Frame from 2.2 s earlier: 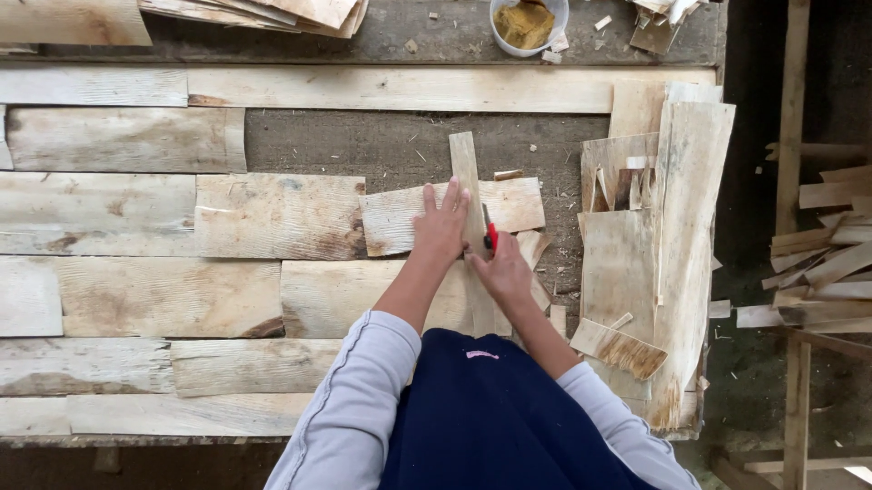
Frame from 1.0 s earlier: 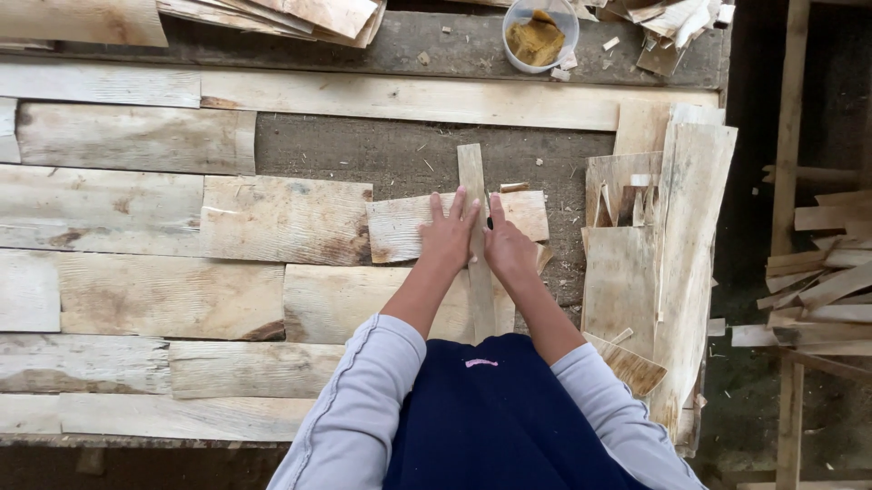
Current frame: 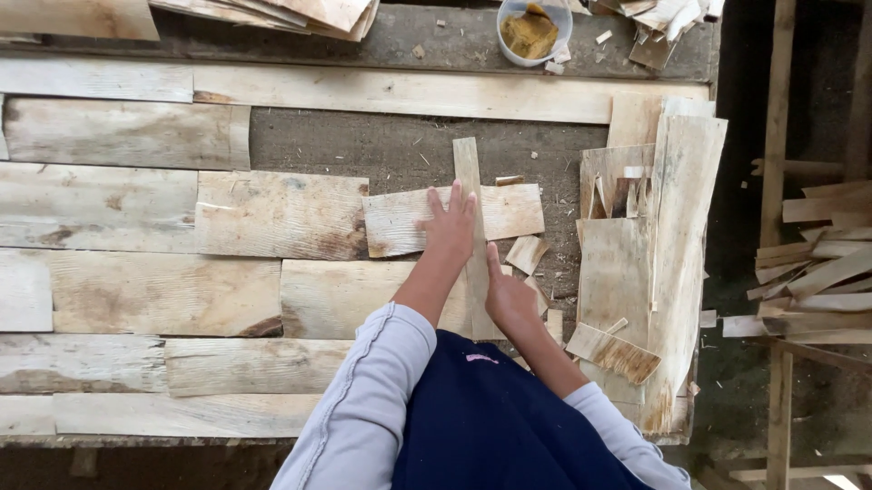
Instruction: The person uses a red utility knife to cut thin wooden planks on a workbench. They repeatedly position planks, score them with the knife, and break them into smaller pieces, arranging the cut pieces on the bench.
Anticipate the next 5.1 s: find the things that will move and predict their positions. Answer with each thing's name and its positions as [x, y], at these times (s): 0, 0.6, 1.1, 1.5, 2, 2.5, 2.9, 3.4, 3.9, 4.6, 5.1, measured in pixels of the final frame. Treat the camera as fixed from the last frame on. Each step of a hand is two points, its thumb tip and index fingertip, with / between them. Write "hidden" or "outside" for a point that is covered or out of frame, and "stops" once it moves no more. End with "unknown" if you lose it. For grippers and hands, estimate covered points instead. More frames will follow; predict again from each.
right hand: [495, 290]/[491, 248] [481, 226]/[488, 190] [477, 245]/[483, 210] [494, 290]/[488, 249] [484, 227]/[489, 192] [486, 244]/[486, 209] [498, 281]/[491, 241] [494, 255]/[500, 217] [480, 222]/[485, 189] [500, 287]/[491, 246] [486, 234]/[492, 197]

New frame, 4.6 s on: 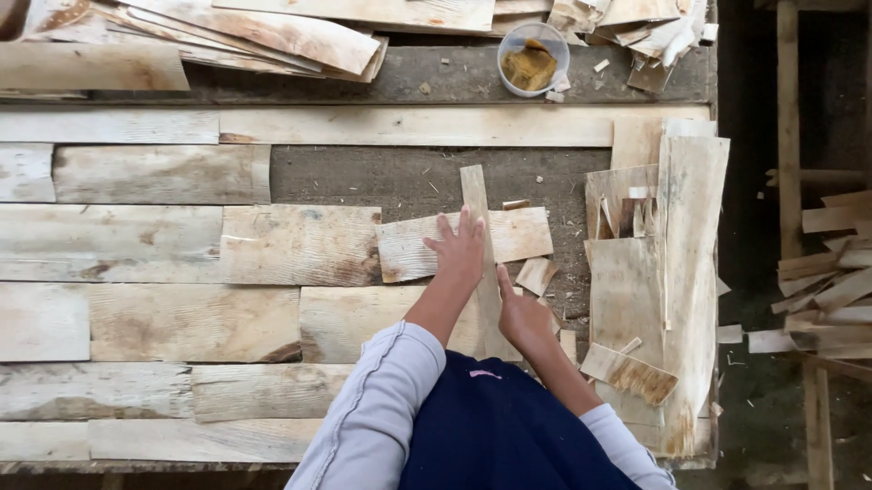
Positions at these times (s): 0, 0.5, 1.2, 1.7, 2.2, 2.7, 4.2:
red utility knife: hidden [499, 249] [502, 293] [505, 322] [495, 341] [495, 341] [520, 245]
left hand: [472, 272]/[479, 224] [471, 275]/[477, 222] [489, 242]/[479, 221] [470, 264]/[482, 221] [475, 263]/[481, 218] [478, 241]/[483, 217] [479, 255]/[482, 219]
right hand: [510, 309]/[500, 269] [495, 258]/[499, 222] [497, 278]/[495, 233] [504, 332]/[505, 296] [535, 249]/[555, 224] [531, 234]/[538, 230] [509, 263]/[521, 256]

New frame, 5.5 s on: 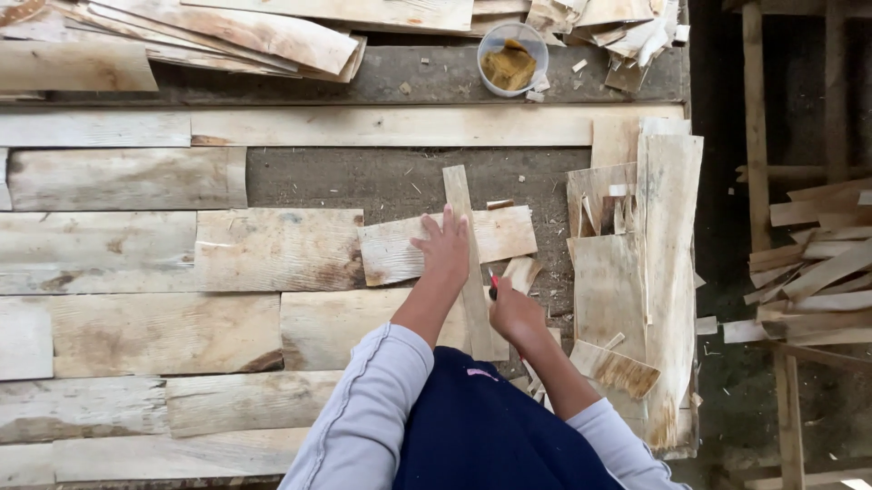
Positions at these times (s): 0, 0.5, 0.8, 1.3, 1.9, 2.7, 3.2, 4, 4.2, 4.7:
red utility knife: [493, 289] [479, 228] [481, 233] [489, 249] [478, 227] [510, 291] [532, 316] stops
narrow wooden straightedge: [473, 263] [469, 260] [471, 262] [470, 264] [470, 262] [470, 264] [469, 262] [471, 255] [516, 259] [524, 242]
square veneer offcut: hidden hidden hidden hidden hidden [506, 234] [500, 235] [554, 237] stops
left hand: [454, 250]/[463, 220] [456, 247]/[465, 219] [456, 249]/[465, 222] [455, 255]/[465, 222] [455, 248]/[464, 221] [460, 280]/[462, 219] [461, 282]/[462, 219] [434, 265]/[445, 220] [436, 265]/[448, 222] [428, 292]/[452, 239]
right hand: [493, 305]/[498, 298] [480, 250]/[489, 234] [484, 254]/[493, 240] [488, 269]/[496, 259] [480, 247]/[488, 238] [506, 305]/[514, 300] [512, 225]/[519, 225] [463, 302]/[483, 273] [494, 300]/[515, 280] [482, 264]/[488, 248]

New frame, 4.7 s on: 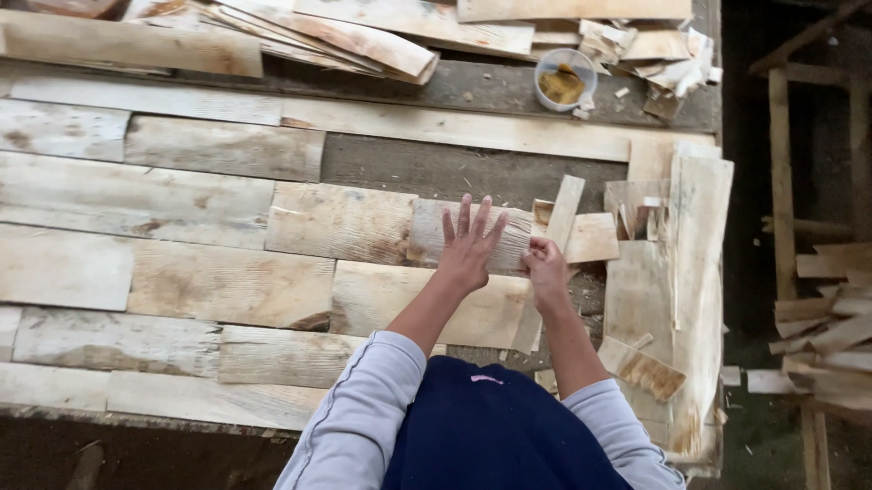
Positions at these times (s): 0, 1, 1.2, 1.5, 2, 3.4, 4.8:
pale grained veneer plank: [470, 237] [383, 157] [383, 156] [380, 156] [376, 158] stops
left hand: [475, 265]/[503, 218] [411, 194]/[393, 170] [410, 193]/[392, 169] [410, 192]/[390, 169] [407, 190]/[389, 172] [404, 187]/[382, 169] [405, 188]/[382, 169]
right hand: [523, 252]/[529, 240] [436, 180]/[442, 169] [436, 178]/[443, 167] [433, 178]/[440, 167] [426, 180]/[431, 170] stops

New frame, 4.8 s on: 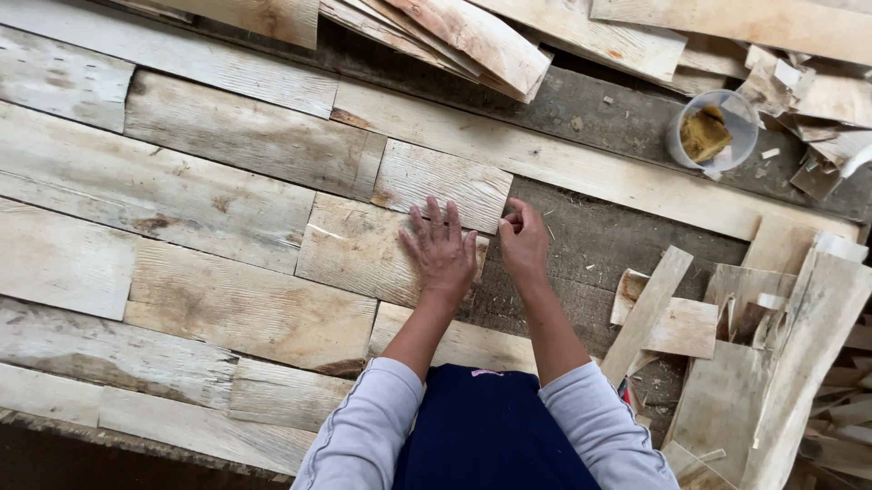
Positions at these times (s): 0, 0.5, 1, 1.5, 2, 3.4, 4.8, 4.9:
red utility knife: [624, 393] [624, 393] [615, 365] [615, 412] [623, 389] stops
narrow wooden straightedge: [644, 317] [644, 317] [622, 333] [618, 320] [619, 251] [600, 262] [640, 403] [649, 403]
square veneer offcut: [685, 327] [685, 327] [685, 327] [685, 327] [676, 308] [787, 373] outside outside
small brown-edged veneer scrap: [628, 297] [628, 297] [628, 297] [628, 297] [628, 297] [640, 306] [662, 468] [667, 472]
jagged brown-stained veneer scrap: hidden [702, 479] [702, 479] [702, 479] [702, 479] [702, 479] [676, 479] [682, 484]
left hand: [476, 233]/[451, 203] [537, 331]/[544, 303] [595, 387]/[591, 362] [631, 375]/[617, 365] [607, 313]/[601, 288] [615, 329]/[611, 315] [667, 461]/[657, 448] [678, 468]/[671, 454]
right hand: [499, 225]/[507, 202] [557, 308]/[561, 297] [608, 377]/[632, 368] [632, 380]/[628, 372] [651, 334]/[678, 336] [747, 382]/[773, 375] outside outside

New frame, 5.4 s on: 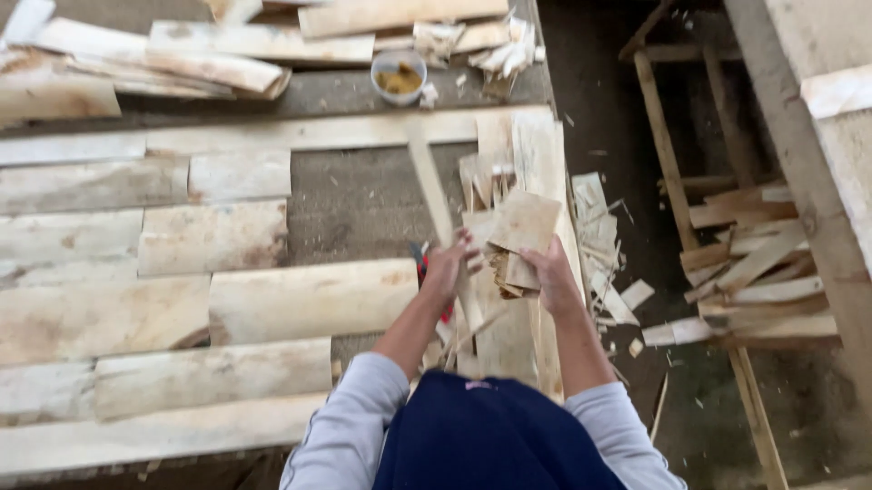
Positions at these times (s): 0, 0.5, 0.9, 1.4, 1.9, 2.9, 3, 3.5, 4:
narrow wooden straightedge: [443, 225] [445, 147] [455, 144] [474, 171] [512, 151] [511, 114] [516, 117] [518, 128] [461, 238]
square veneer offcut: [525, 222] [506, 106] outside outside outside outside outside hidden hidden
jagged brown-stained veneer scrap: [515, 274] [491, 161] [470, 129] [470, 129] [470, 129] [470, 129] [470, 129] [470, 129] hidden
left hand: [464, 240]/[466, 229] [471, 139]/[480, 145] [480, 134]/[484, 140] [465, 177]/[484, 199] [509, 261]/[504, 233] [506, 261]/[504, 230] [506, 262]/[504, 231] [502, 265]/[501, 234] [446, 318]/[438, 314]
right hand: [517, 251]/[529, 235] [506, 124]/[507, 121] [487, 133]/[494, 128] [482, 190]/[483, 183] [527, 163]/[536, 169] [527, 132]/[539, 137] [538, 146]/[536, 132] [542, 166]/[541, 148] [471, 289]/[487, 261]

